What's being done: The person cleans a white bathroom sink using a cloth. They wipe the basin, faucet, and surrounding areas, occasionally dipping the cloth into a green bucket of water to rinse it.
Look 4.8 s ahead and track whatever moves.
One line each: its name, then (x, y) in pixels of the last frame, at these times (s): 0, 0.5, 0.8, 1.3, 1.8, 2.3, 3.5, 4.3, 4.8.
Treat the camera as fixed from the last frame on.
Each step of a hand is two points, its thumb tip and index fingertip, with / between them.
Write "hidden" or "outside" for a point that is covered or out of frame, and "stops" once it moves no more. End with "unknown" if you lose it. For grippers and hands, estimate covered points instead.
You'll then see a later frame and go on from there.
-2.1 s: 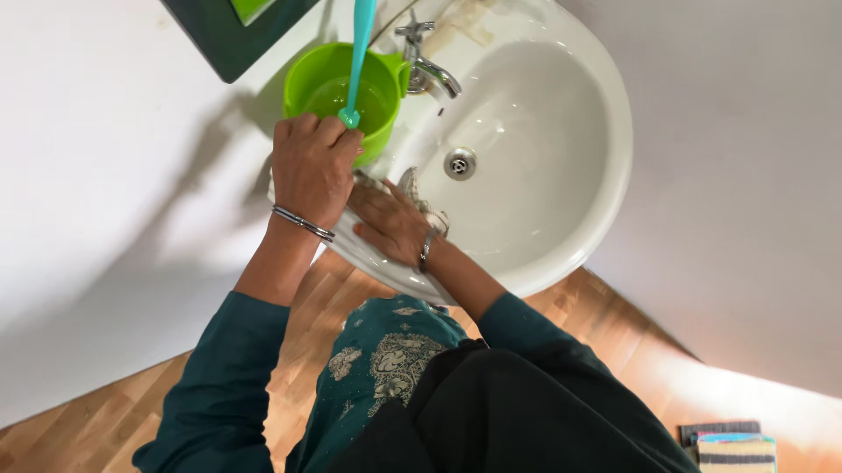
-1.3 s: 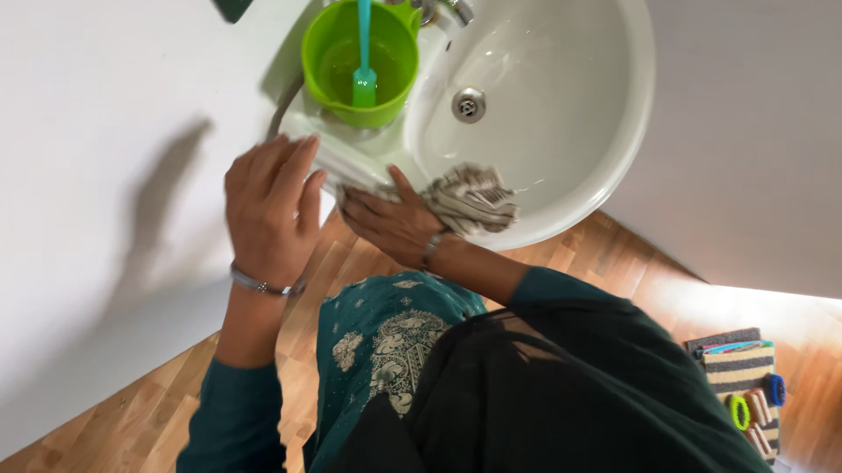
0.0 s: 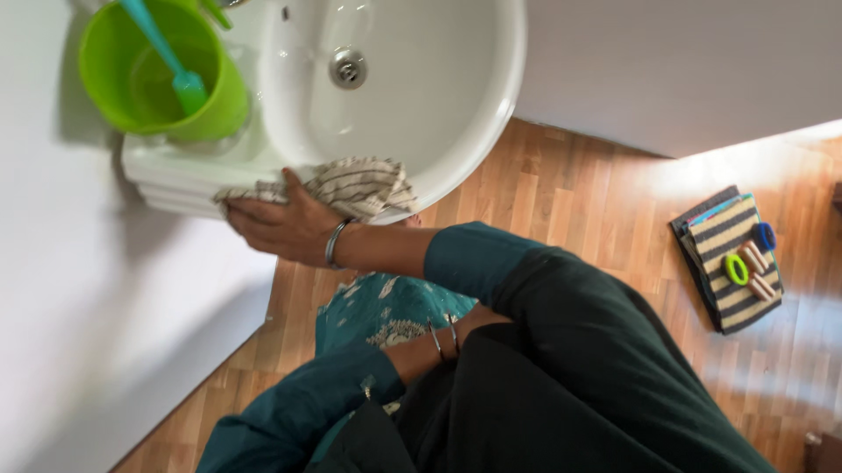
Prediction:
striped beige cloth: (349, 188) (379, 186) (514, 107) (397, 191) (497, 122) outside (495, 56) (369, 222) (303, 220)
left hand: (513, 341)/(522, 329) (493, 353)/(496, 347) (387, 286)/(392, 249) (371, 179)/(374, 163) (475, 181)/(476, 128) (520, 64)/(519, 5) (502, 127)/(497, 69) (362, 229)/(365, 218) (232, 211)/(246, 197)
right hand: (280, 243)/(241, 227) (341, 244)/(294, 226) (462, 153)/(459, 135) (408, 235)/(391, 218) (503, 105)/(514, 79) outside (494, 28)/(498, 25) (396, 219)/(363, 223) (351, 216)/(370, 217)

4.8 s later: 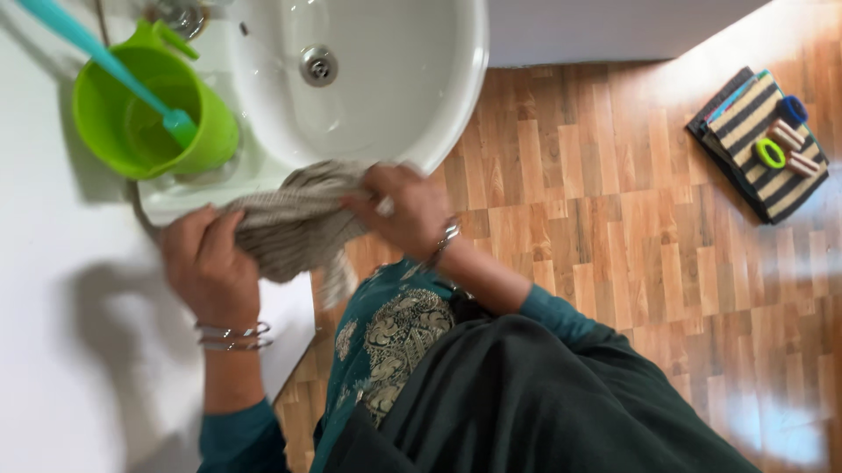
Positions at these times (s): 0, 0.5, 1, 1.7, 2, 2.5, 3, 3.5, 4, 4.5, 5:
striped beige cloth: (300, 221) (286, 193) (228, 198) (392, 179) (425, 156) (468, 53) outside outside outside outside outside
left hand: (225, 230)/(234, 212) (298, 220)/(275, 198) (213, 234)/(184, 216) (419, 220)/(399, 178) (442, 180)/(438, 134) (513, 99)/(480, 38) (503, 39)/outside outside outside outside outside
right hand: (347, 204)/(367, 199) (316, 236)/(285, 211) (239, 250)/(201, 231) (428, 193)/(413, 172) (453, 173)/(452, 136) (490, 72)/(485, 33) (488, 24)/outside outside outside outside outside

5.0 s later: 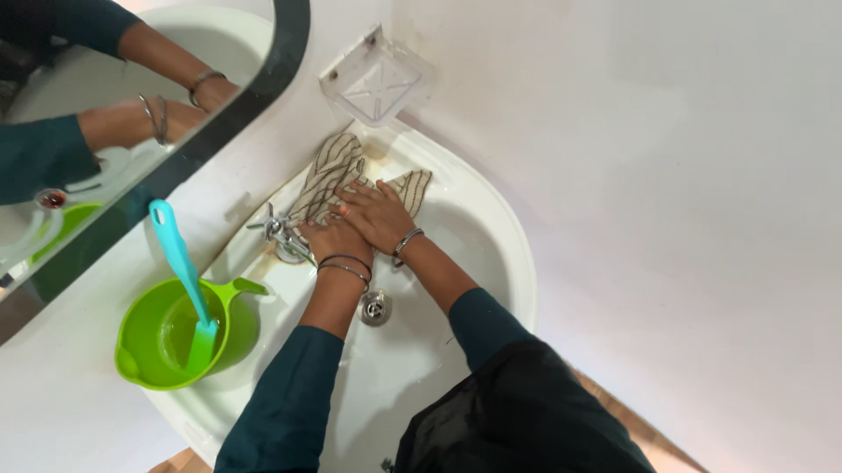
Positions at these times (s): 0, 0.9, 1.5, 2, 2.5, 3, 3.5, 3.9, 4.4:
striped beige cloth: (345, 177) (459, 237) (418, 400) (424, 239) (312, 355) (375, 354) (327, 451) stops
left hand: (359, 236)/(333, 208) (478, 299)/(474, 259) (421, 462)/(435, 422) (421, 281)/(424, 262) (323, 429)/(303, 389) (395, 434)/(395, 394) outside outside outside
right hand: (342, 211)/(330, 204) (460, 309)/(469, 264) (427, 462)/(439, 437) (435, 298)/(423, 252) (330, 419)/(309, 382) (413, 375)/(408, 358) (443, 240)/(452, 212) (415, 276)/(427, 247) (420, 291)/(431, 270)

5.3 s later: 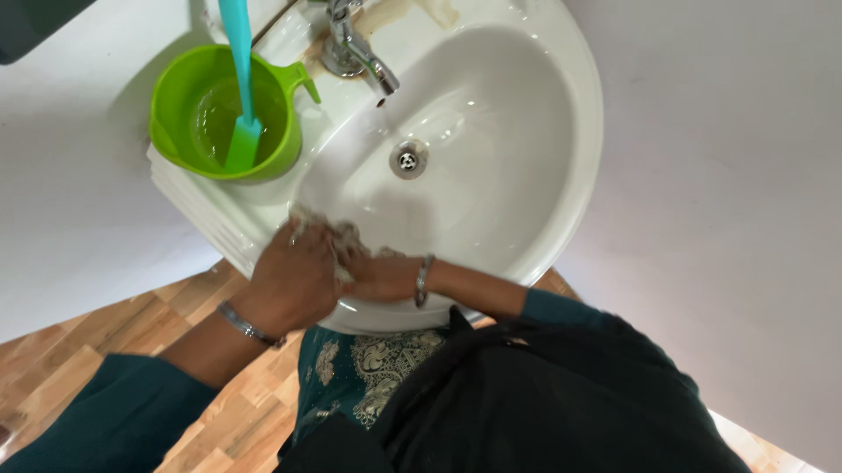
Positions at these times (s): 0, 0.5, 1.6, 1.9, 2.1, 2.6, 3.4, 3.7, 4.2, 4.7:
striped beige cloth: (342, 244) (369, 152) (445, 119) (424, 118) (391, 197) (368, 139) (380, 4) (397, 47) (431, 85) (367, 32)
left hand: (339, 285)/(322, 248) (359, 229)/(360, 174) (457, 179)/(450, 146) (431, 170)/(422, 142) (394, 247)/(385, 209) (364, 187)/(373, 147) (393, 145)/(402, 124) (400, 138)/(399, 105) (404, 142)/(387, 99) (408, 130)/(388, 85)
right hand: (345, 293)/(342, 247) (363, 204)/(369, 165) (456, 156)/(456, 116) (429, 161)/(430, 124) (396, 237)/(392, 197) (365, 160)/(377, 115) (384, 53)/(370, 10) (386, 102)/(396, 59) (444, 114)/(444, 91) (360, 43)/(368, 30)

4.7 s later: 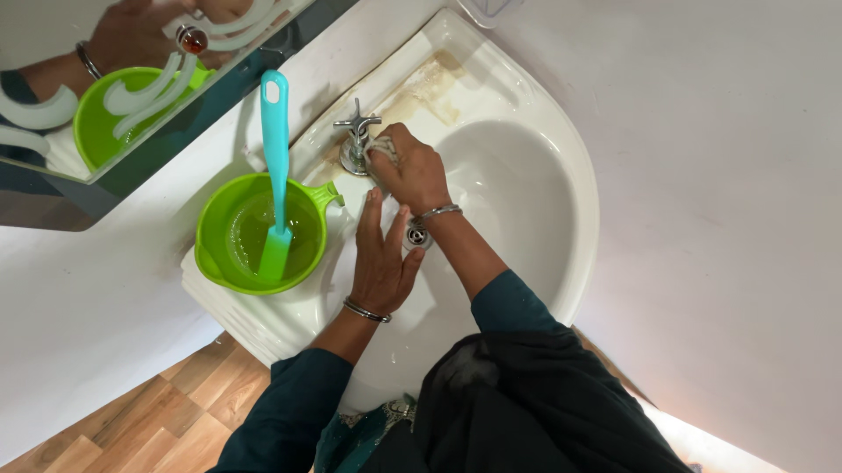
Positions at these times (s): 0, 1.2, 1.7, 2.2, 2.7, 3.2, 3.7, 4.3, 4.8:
striped beige cloth: (383, 150) (350, 227) (385, 356) (468, 337) (417, 303) (417, 249) (432, 325) (510, 182) (501, 337)
left hand: (420, 246)/(402, 206) (406, 283)/(410, 253) (418, 314)/(422, 289) (455, 309)/(456, 287) (422, 363)/(426, 329) (416, 277)/(420, 247) (449, 360)/(454, 331) (528, 230)/(519, 193) (484, 379)/(503, 337)
right hand: (376, 156)/(383, 141) (358, 219)/(351, 180) (399, 358)/(383, 350) (503, 385)/(486, 355) (431, 347)/(424, 309) (432, 258)/(431, 249) (461, 358)/(461, 338) (535, 191)/(533, 178) (524, 369)/(529, 347)

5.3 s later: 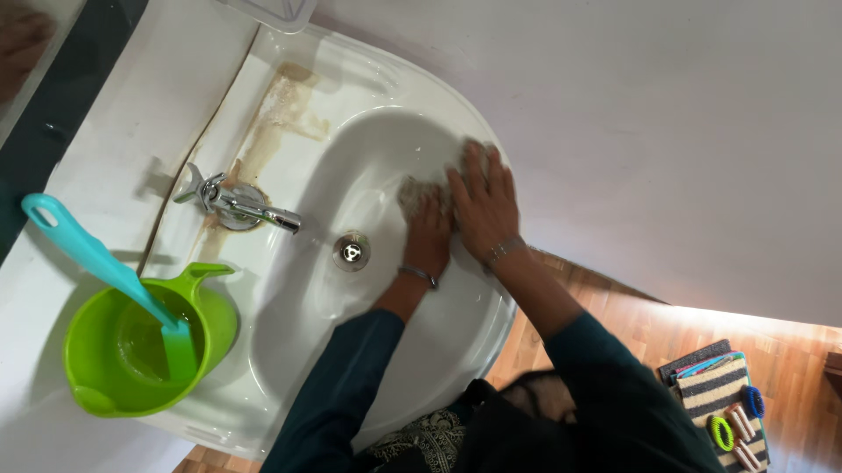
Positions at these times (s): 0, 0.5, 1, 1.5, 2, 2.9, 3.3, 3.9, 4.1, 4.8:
striped beige cloth: (434, 194) (317, 206) (368, 228) (403, 335) (256, 440) (308, 446) (457, 382) (512, 271) (466, 350) (313, 321)
left hand: (443, 228)/(448, 195) (361, 254)/(349, 230) (401, 271)/(389, 241) (430, 370)/(425, 344) outside outside (468, 438)/(474, 429) (510, 334)/(520, 301) (438, 396)/(441, 366) (322, 373)/(320, 350)
right hand: (459, 201)/(451, 164) (329, 220)/(301, 175) (386, 232)/(370, 196) (429, 353)/(420, 326) outside/(271, 439) (346, 468)/outside (471, 393)/(465, 394) (515, 301)/(514, 277) (472, 380)/(469, 358) (341, 365)/(322, 321)

